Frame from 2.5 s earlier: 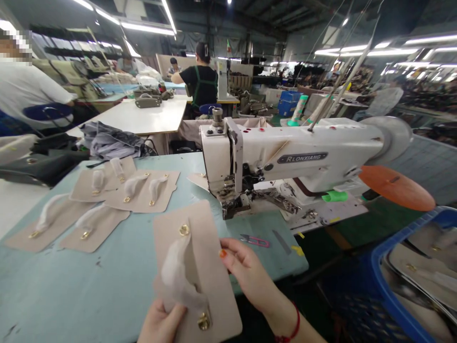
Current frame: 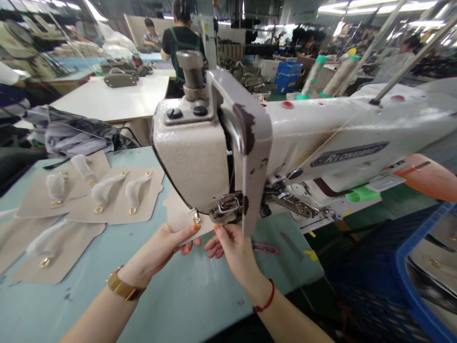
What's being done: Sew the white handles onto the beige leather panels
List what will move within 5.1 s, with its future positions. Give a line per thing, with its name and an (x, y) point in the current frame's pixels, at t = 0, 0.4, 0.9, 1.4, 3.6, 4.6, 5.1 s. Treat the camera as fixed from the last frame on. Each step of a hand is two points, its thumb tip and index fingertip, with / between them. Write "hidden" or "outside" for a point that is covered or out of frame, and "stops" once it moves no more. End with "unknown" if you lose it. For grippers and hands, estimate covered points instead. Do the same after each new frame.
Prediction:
beige leather panel with white handle: (187, 212) (183, 211) (179, 222) (182, 253) (193, 249) (167, 264) (162, 258)
pink thread snips: (264, 248) (264, 248) (264, 248) (264, 248) (269, 240) stops
left hand: (200, 227)/(199, 236) (198, 228)/(192, 241) (201, 234)/(199, 255) (221, 246)/(227, 268) unknown
right hand: (217, 222)/(210, 244) (213, 220)/(204, 243) (214, 221)/(208, 248) (222, 222)/(229, 244) (272, 243)/(269, 241) (228, 238)/(236, 257) (226, 229)/(233, 249)

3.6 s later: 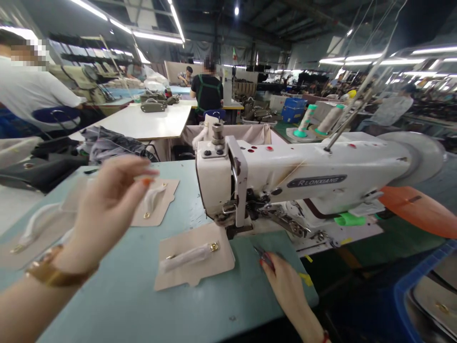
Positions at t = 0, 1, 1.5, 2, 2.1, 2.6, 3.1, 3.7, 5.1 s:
beige leather panel with white handle: (193, 256) (171, 265) (168, 258) (172, 248) (173, 247) (173, 247) (172, 248) (173, 245) (170, 239)
right hand: (266, 260)/(264, 258) (226, 246)/(231, 265) (225, 237)/(230, 256) (224, 247)/(218, 263) (223, 245)/(217, 261) (223, 245)/(214, 258) (222, 245)/(216, 262) (223, 245)/(216, 262) (222, 233)/(218, 255)

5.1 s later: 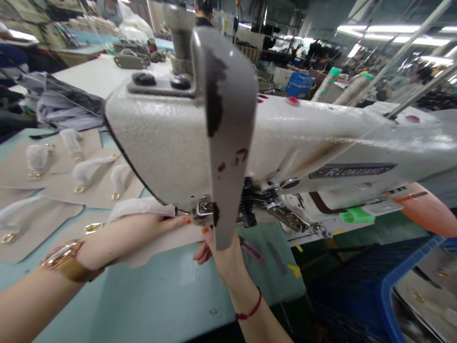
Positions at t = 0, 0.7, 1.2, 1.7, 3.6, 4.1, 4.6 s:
beige leather panel with white handle: (139, 229) (163, 234) (160, 234) (158, 238) (160, 256) (157, 255) (160, 293)
right hand: (204, 226)/(198, 250) (201, 222)/(201, 245) (207, 225)/(203, 241) (208, 229)/(203, 240) (208, 235)/(193, 234) (191, 227)/(187, 247) (197, 231)/(205, 251)

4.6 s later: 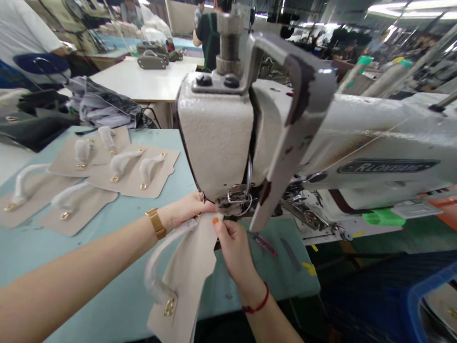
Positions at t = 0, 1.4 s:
beige leather panel with white handle: (187, 272) (216, 284)
left hand: (216, 211)/(206, 202) (219, 241)/(218, 234)
right hand: (217, 221)/(224, 240) (227, 256)/(230, 275)

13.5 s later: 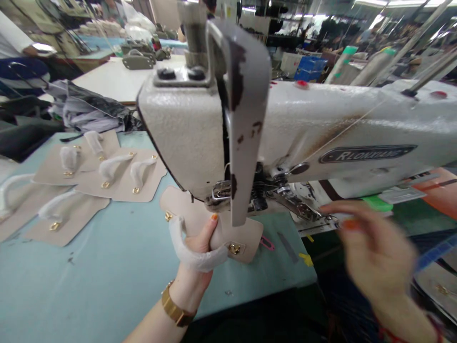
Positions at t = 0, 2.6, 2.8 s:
beige leather panel with white handle: (208, 229) (194, 218) (194, 218)
right hand: (311, 224)/(300, 211) (217, 234)/(214, 255) (217, 234)/(211, 253)

